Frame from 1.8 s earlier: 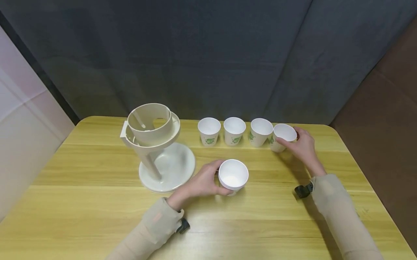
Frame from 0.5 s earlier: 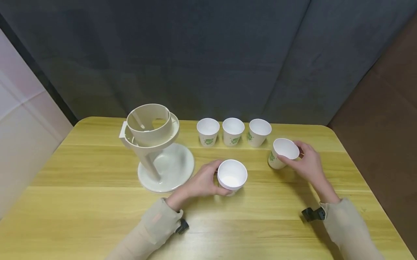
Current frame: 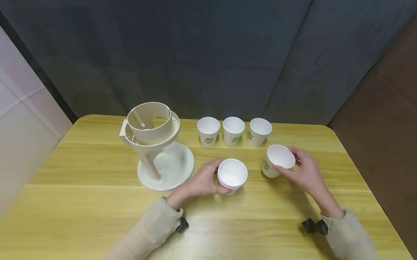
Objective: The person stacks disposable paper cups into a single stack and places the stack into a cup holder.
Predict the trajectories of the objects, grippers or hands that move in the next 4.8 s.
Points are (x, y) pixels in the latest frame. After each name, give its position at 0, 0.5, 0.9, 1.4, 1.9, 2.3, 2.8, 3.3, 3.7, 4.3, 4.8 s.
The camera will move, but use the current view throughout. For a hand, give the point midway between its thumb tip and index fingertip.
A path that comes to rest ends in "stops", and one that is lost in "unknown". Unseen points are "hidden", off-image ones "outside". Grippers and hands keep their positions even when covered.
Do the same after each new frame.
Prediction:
white paper cup with green logo: (278, 160) (274, 166) (272, 164) (261, 155) (240, 161) (237, 166) (234, 169) (233, 171) stops
right hand: (271, 158) (266, 163) (265, 162) (253, 155) (232, 159) (228, 164) (225, 168) (225, 170) (224, 172) (228, 170) (249, 146)

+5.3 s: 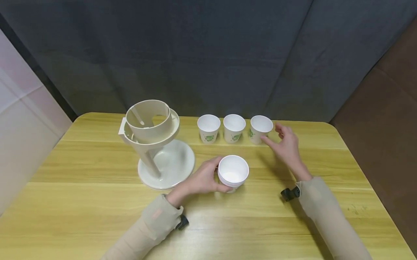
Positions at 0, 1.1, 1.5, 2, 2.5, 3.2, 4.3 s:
white paper cup with green logo: (260, 129) (260, 128) (263, 130) (269, 135) (271, 141) (271, 155) (267, 168)
right hand: (259, 132) (253, 125) (255, 127) (261, 133) (263, 139) (263, 153) (260, 166)

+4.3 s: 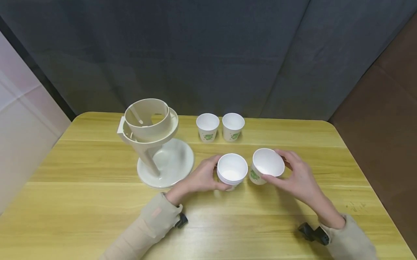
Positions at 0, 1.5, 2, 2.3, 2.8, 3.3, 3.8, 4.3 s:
white paper cup with green logo: (266, 166) (233, 165) (233, 169) stops
right hand: (259, 164) (224, 164) (224, 167) (224, 167) (234, 149) (237, 131) (231, 123) (226, 122)

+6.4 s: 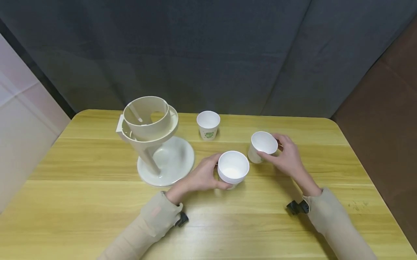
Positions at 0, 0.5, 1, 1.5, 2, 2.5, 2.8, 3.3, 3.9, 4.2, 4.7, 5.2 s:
white paper cup with green logo: hidden (268, 157) (271, 161) (268, 146) (243, 153) (236, 160) (235, 162) (234, 165) stops

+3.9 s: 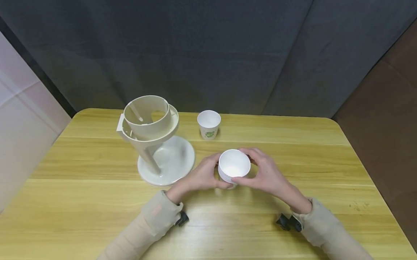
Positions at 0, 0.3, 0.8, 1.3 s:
right hand: (226, 165) (228, 161) (227, 136) (217, 124)

